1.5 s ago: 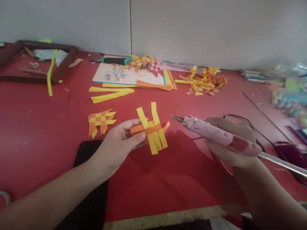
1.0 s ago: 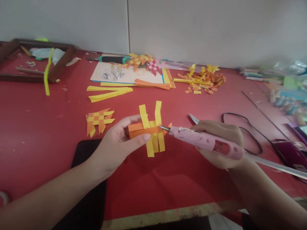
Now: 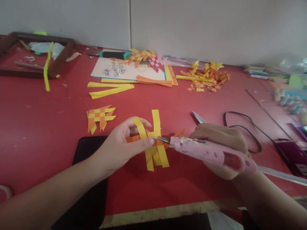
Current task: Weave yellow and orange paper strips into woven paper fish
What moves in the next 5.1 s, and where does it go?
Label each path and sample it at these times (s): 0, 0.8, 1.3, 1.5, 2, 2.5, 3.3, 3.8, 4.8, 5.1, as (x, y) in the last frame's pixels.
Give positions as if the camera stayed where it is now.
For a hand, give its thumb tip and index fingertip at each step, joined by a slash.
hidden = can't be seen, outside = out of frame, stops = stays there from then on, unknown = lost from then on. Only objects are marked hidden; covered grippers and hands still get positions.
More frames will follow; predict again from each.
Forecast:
partly woven yellow and orange paper fish: (153, 142) (154, 144) (155, 146) (155, 147) (155, 147) (155, 146) (155, 145) (155, 130) stops
pink hot glue gun: (210, 152) (213, 151) (215, 149) (218, 147) (216, 147) (216, 148) (216, 148) (202, 148) (197, 145) (197, 146)
left hand: (157, 138)/(148, 129) (159, 141)/(149, 133) (160, 143)/(148, 134) (160, 145)/(149, 135) (161, 144)/(149, 134) (159, 144)/(147, 135) (159, 142)/(148, 135) (153, 133)/(151, 115) stops
right hand: (200, 147)/(192, 145) (204, 150)/(194, 147) (206, 150)/(194, 146) (206, 147)/(194, 145) (207, 147)/(196, 146) (207, 148)/(197, 147) (208, 148)/(198, 146) (195, 146)/(188, 138) (193, 146)/(194, 145) (194, 146)/(195, 145)

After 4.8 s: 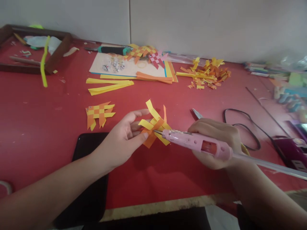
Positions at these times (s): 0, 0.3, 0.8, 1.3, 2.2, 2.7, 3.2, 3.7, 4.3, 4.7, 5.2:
partly woven yellow and orange paper fish: (154, 127) (154, 127) (155, 128) (155, 129) (155, 132) (162, 155) (158, 165) (158, 161) (158, 170) (157, 163) (156, 159)
pink hot glue gun: (197, 142) (197, 142) (196, 141) (193, 145) (190, 117) stops
left hand: (152, 131)/(150, 113) (152, 131)/(151, 114) (152, 132)/(151, 114) (149, 135)/(149, 116) (152, 134)/(149, 118) (157, 161)/(164, 137) (166, 156)/(166, 147) (163, 148)/(162, 140) (162, 160)/(166, 147) (162, 146)/(161, 137) (161, 144)/(159, 133)
right hand: (192, 143)/(193, 141) (193, 142)/(194, 141) (193, 141)/(195, 142) (192, 143)/(192, 143) (206, 122)/(195, 110) (171, 139)/(169, 122) (173, 148)/(160, 152) (175, 150)/(166, 153) (166, 151)/(159, 148) (172, 153)/(164, 158) (174, 162)/(167, 169)

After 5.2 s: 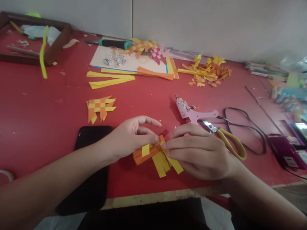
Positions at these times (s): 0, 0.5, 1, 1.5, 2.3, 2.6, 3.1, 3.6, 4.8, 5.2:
partly woven yellow and orange paper fish: (156, 152) (160, 135) (163, 140) (164, 143) (162, 130) (162, 130) (163, 124) (163, 128) stops
left hand: (161, 138)/(159, 127) (161, 127)/(158, 117) (164, 135)/(160, 120) (163, 139)/(163, 121) (161, 126)/(145, 99) (163, 130)/(143, 102) (161, 125)/(144, 105) (159, 124)/(146, 102) (164, 135)/(146, 94) (166, 136)/(146, 95)
right hand: (174, 154)/(167, 160) (171, 137)/(177, 141) (168, 138)/(171, 144) (167, 141)/(171, 145) (172, 133)/(175, 118) (175, 131)/(179, 113) (166, 138)/(167, 141) (173, 129)/(176, 130) (172, 130)/(183, 116) (173, 128)/(183, 117)

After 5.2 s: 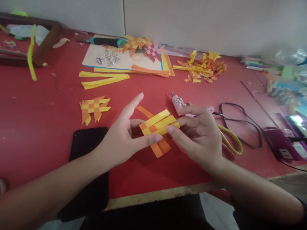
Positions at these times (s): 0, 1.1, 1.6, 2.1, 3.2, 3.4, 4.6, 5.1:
partly woven yellow and orange paper fish: (157, 128) (159, 123) (158, 122) (157, 121) (157, 123) (157, 122) (161, 128) (160, 130)
left hand: (161, 135)/(140, 94) (156, 128)/(135, 92) (155, 124)/(135, 93) (151, 124)/(134, 95) (158, 129)/(136, 95) (158, 129)/(134, 96) (157, 127)/(147, 106) (154, 124)/(146, 111)
right hand: (168, 126)/(178, 115) (166, 130)/(174, 112) (161, 133)/(168, 112) (160, 134)/(169, 108) (163, 130)/(169, 109) (164, 131)/(171, 105) (168, 128)/(172, 134) (168, 128)/(171, 135)

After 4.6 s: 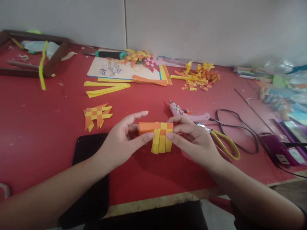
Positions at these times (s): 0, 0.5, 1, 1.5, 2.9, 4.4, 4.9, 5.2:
partly woven yellow and orange paper fish: (159, 134) (159, 136) (159, 134) (150, 138) (150, 140) (151, 138) (149, 135) (150, 138)
left hand: (156, 133)/(147, 113) (153, 130)/(146, 117) (157, 137)/(151, 122) (148, 145)/(146, 125) (142, 151)/(142, 145) (143, 153)/(145, 144) (142, 151)/(145, 140) (142, 152)/(143, 141)
right hand: (166, 133)/(170, 140) (166, 134)/(170, 141) (165, 141)/(169, 135) (165, 148)/(153, 147) (153, 133)/(149, 136) (153, 131)/(153, 134) (156, 148)/(150, 144) (157, 148)/(156, 140)

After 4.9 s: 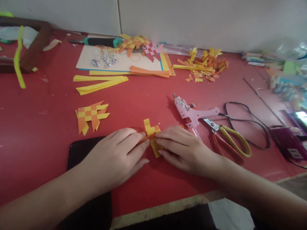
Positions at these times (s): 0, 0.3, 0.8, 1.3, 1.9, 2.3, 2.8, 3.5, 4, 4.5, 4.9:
left hand: (146, 154)/(148, 141) (146, 155)/(146, 142) (161, 190)/(155, 150) (157, 189)/(157, 152) (155, 191)/(152, 153) (155, 193)/(152, 153) (155, 193)/(154, 152) (152, 168)/(152, 150) (140, 142)/(137, 139) (136, 138)/(137, 138) (140, 149)/(144, 144)
right hand: (161, 150)/(154, 145) (163, 150)/(160, 142) (163, 144)/(156, 144) (165, 138)/(156, 129) (163, 135)/(158, 118) (162, 133)/(159, 116) (162, 132)/(160, 115) (163, 148)/(157, 149) (158, 149)/(152, 146) (159, 148)/(150, 143) (160, 147)/(151, 144)

